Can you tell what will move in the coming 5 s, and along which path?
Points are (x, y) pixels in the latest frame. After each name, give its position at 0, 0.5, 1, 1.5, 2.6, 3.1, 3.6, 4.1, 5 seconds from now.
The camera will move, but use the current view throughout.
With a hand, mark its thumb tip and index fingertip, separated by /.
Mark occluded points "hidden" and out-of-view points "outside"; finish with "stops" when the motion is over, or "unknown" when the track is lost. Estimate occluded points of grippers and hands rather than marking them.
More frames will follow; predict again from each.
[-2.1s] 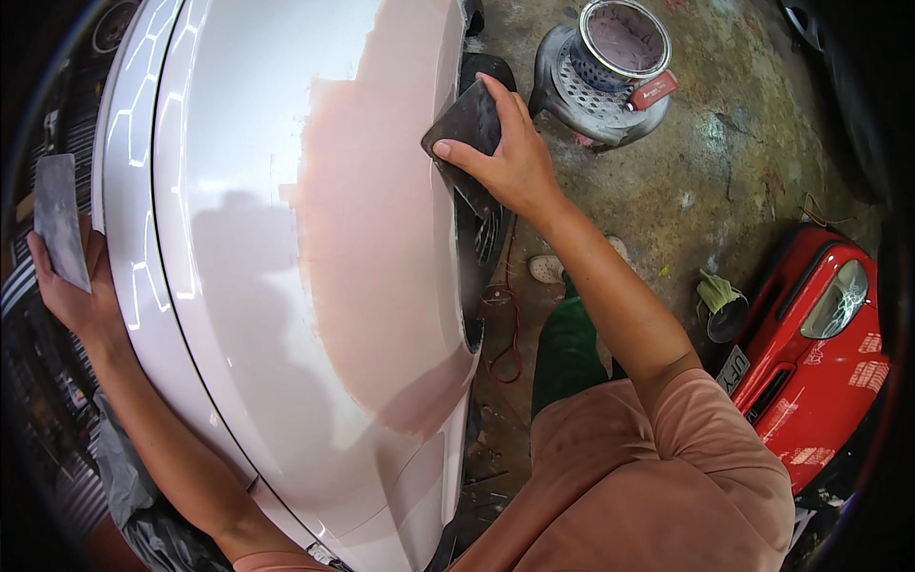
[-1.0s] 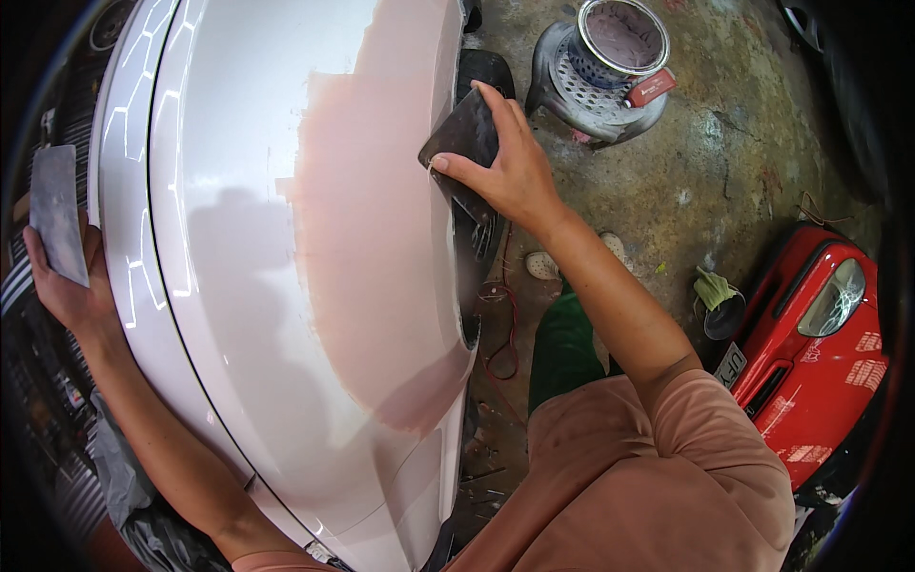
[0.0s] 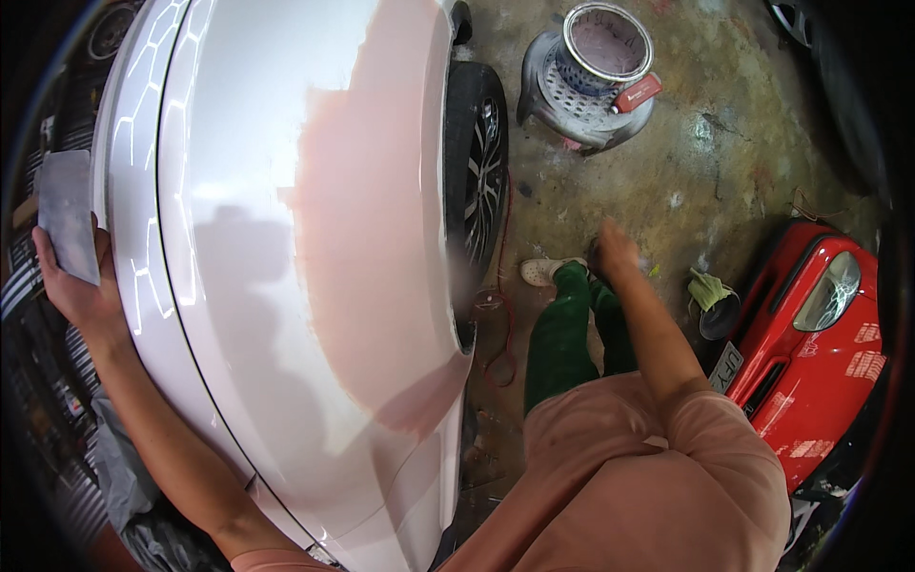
dark steel putty spreader: (595, 257) (527, 231) (445, 145) (441, 167) (632, 359) (666, 433) (703, 478) (821, 381) hidden
light mottled metal putty spreader: (67, 216) (68, 222) (64, 230) (66, 223) (94, 194) (65, 183) (655, 385) (780, 339) hidden
left hand: (82, 247)/(56, 228) (95, 240)/(53, 226) (86, 246)/(62, 223) (93, 236)/(52, 224) (50, 215)/(76, 177) (70, 187)/(68, 162) (639, 417)/(616, 293) (785, 349)/(782, 323) unknown
right hand: (579, 255)/(597, 220) (514, 227)/(543, 182) (422, 151)/(477, 81) (416, 185)/(464, 105) (633, 361)/(630, 352) (684, 431)/(688, 411) (728, 481)/(732, 463) (846, 369)/(839, 355) unknown

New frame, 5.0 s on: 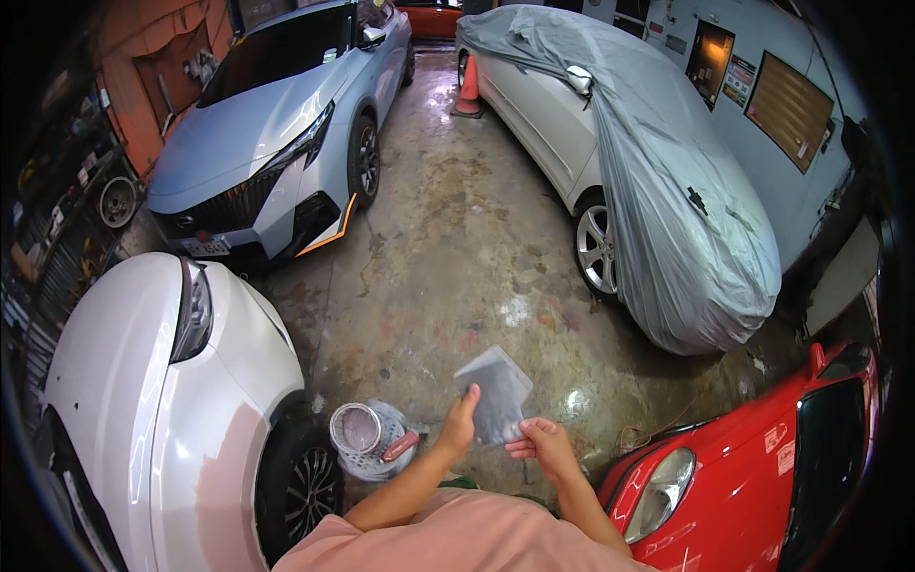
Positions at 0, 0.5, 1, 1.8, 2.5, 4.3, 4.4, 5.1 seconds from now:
dark steel putty spreader: (496, 405) (436, 384) (422, 347) (423, 336) (428, 322) (447, 275) (462, 255) (522, 122)
light mottled metal putty spreader: (500, 369) (439, 343) (452, 285) (460, 223) (464, 218) (479, 223) (484, 221) (456, 260)
left hand: (468, 385)/(485, 388) (408, 371)/(427, 371) (392, 350)/(407, 342) (426, 341)/(409, 340) (432, 325)/(410, 330) (460, 280)/(449, 278) (472, 261)/(461, 258) (511, 161)/(505, 160)
right hand: (523, 426)/(517, 431) (484, 356)/(478, 355) (464, 278)/(455, 279) (473, 225)/(465, 220) (477, 219)/(469, 216) (490, 226)/(487, 225) (494, 226)/(491, 225) (477, 249)/(468, 255)

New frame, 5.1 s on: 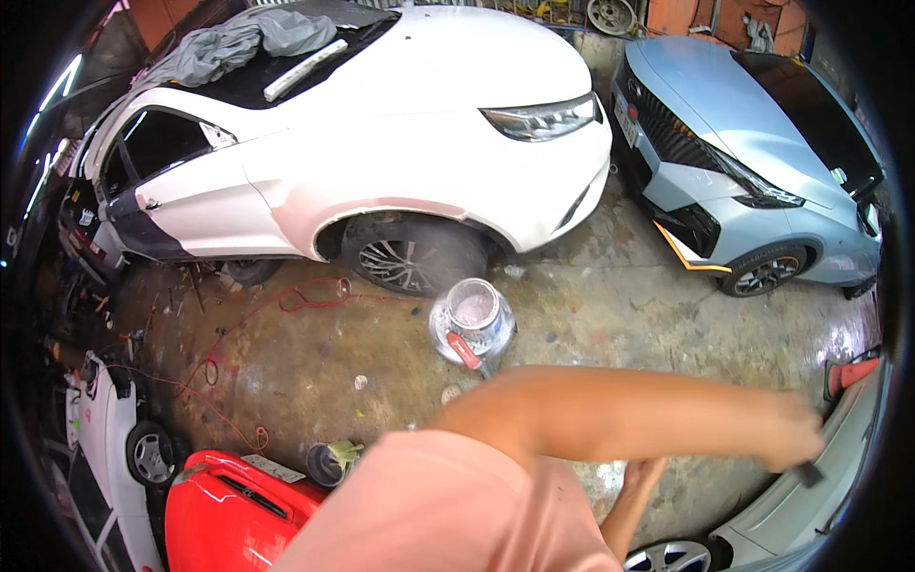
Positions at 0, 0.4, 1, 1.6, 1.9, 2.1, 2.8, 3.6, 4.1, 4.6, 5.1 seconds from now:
dark steel putty spreader: (806, 469) (513, 373) (460, 361) (455, 353) (454, 354) (458, 348) (453, 337) hidden hidden (453, 352) (455, 353)
light mottled metal putty spreader: (655, 405) (632, 388) (495, 307) (504, 295) (517, 244) (563, 180) (563, 171) (485, 307) (484, 307) (488, 314) (488, 320)
left hand: (758, 464)/(762, 454) (505, 380)/(500, 376) (450, 361)/(452, 360) (445, 352)/(447, 351) (443, 350)/(445, 349) (443, 342)/(447, 340) (443, 335)/(446, 332) (447, 350)/(446, 348) (450, 347)/(450, 349) (445, 353)/(443, 351) (443, 351)/(441, 350)
right hand: (665, 430)/(661, 419) (633, 401)/(640, 396) (503, 302)/(506, 301) (516, 300)/(512, 299) (523, 261)/(519, 258) (558, 200)/(557, 196) (561, 192)/(560, 183) (488, 307)/(493, 304) (487, 309)/(488, 308) (488, 316)/(492, 311) (481, 321)/(494, 317)

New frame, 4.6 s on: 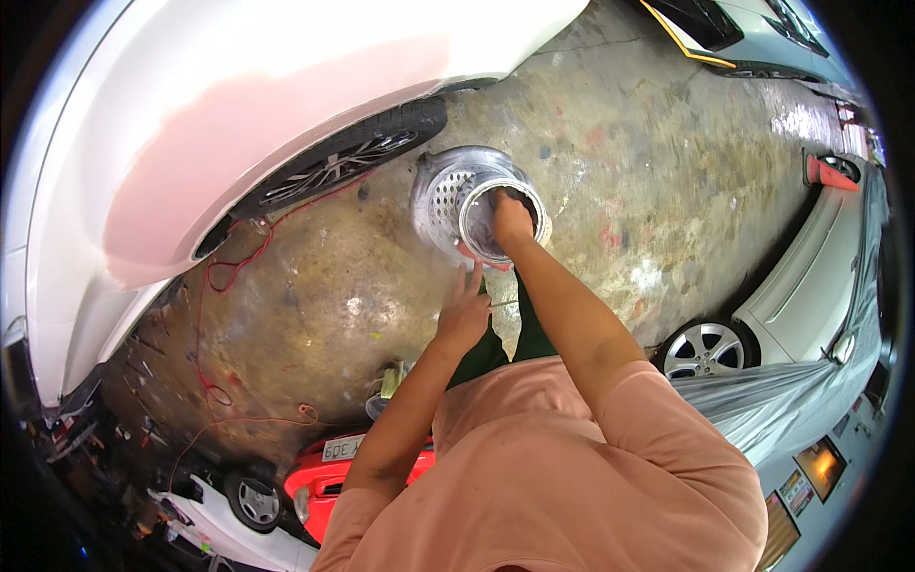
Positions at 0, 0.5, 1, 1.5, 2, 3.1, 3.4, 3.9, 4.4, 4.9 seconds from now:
dark steel putty spreader: (499, 305) (502, 305) (487, 272) (468, 233) (575, 232) (739, 407) (729, 415) (716, 435) (769, 438) (733, 437)
light mottled metal putty spreader: (497, 204) (495, 205) (506, 226) (607, 270) (652, 305) (777, 379) (752, 402) (755, 380) (757, 434) (754, 458)
left hand: (489, 311)/(483, 309) (486, 311)/(481, 308) (481, 315)/(476, 308) (456, 225)/(455, 219) (544, 204)/(556, 207) (743, 430)/(734, 373) (733, 426)/(728, 387) (715, 450)/(711, 413) (761, 459)/(752, 436) (729, 452)/(733, 424)
right hand: (503, 211)/(498, 195) (488, 214)/(498, 195) (512, 226)/(520, 210) (627, 271)/(623, 254) (675, 316)/(676, 286) (768, 375)/(790, 394) (732, 411)/(755, 422) (751, 383)/(756, 393) (750, 435)/(750, 453) (729, 462)/(748, 487)

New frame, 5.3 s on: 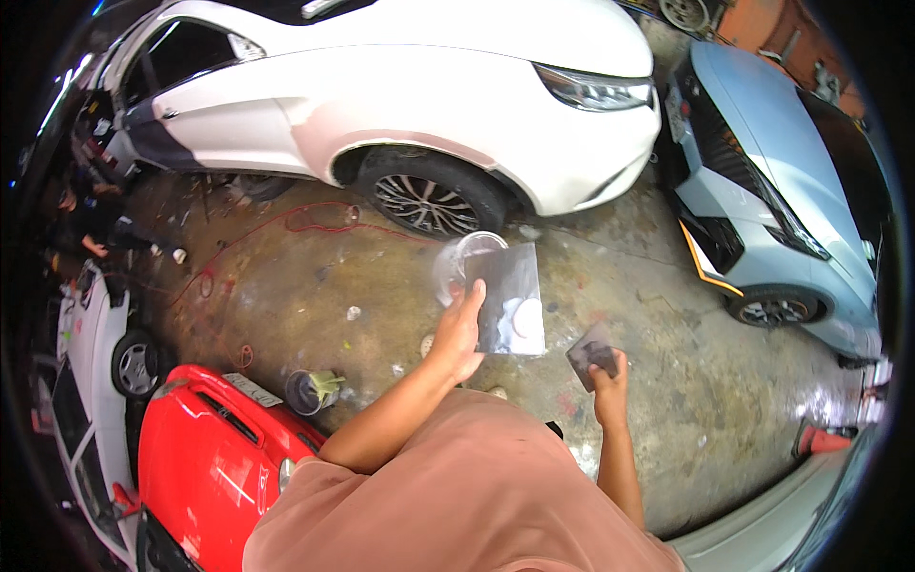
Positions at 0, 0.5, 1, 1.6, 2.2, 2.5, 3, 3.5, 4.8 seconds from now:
dark steel putty spreader: (505, 299) (420, 251) (416, 145) (421, 135) (422, 106) (416, 106) (425, 124) (472, 205) (466, 272)
light mottled metal putty spreader: (593, 355) (554, 313) (496, 281) (481, 269) (482, 276) (479, 284) (481, 282) (480, 250) (480, 330)
left hand: (483, 285)/(495, 285) (398, 245)/(402, 239) (402, 130)/(415, 135) (416, 117)/(427, 124) (422, 92)/(428, 106) (416, 91)/(421, 104) (423, 108)/(430, 119) (477, 200)/(477, 210) (471, 245)/(492, 261)
right hand: (592, 372)/(599, 348) (556, 326)/(563, 312) (501, 285)/(511, 284) (485, 269)/(493, 271) (490, 274)/(491, 280) (488, 281)/(487, 288) (485, 281)/(494, 290) (484, 252)/(496, 262) (466, 362)/(481, 327)

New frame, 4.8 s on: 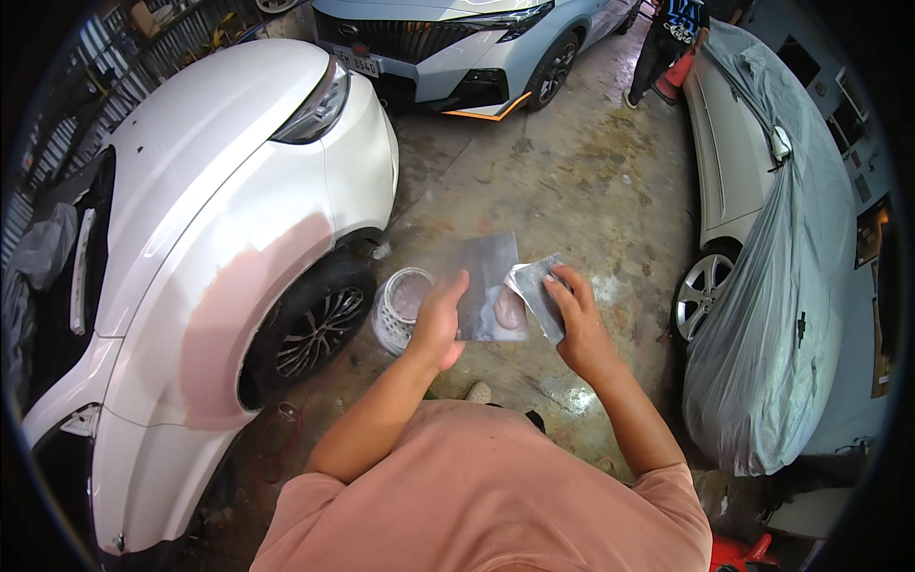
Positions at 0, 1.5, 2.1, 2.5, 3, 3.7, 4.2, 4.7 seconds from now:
dark steel putty spreader: (483, 287) (434, 327) (444, 337) (437, 359) (429, 338) (418, 335) (440, 326) (425, 327)
light mottled metal putty spreader: (540, 296) (461, 376) (482, 405) (502, 394) (519, 369) (488, 363) (461, 376) (459, 415)
left hand: (467, 269)/(478, 263) (418, 336)/(426, 320) (428, 329)/(439, 309) (422, 349)/(428, 332) (413, 328)/(424, 324) (401, 324)/(411, 305) (427, 336)/(426, 332) (413, 324)/(421, 314)
right hand: (557, 321)/(547, 290) (481, 395)/(446, 378) (474, 415)/(457, 398) (502, 408)/(486, 382) (511, 397)/(521, 353) (507, 395)/(486, 362) (477, 398)/(444, 385) (457, 441)/(439, 422)

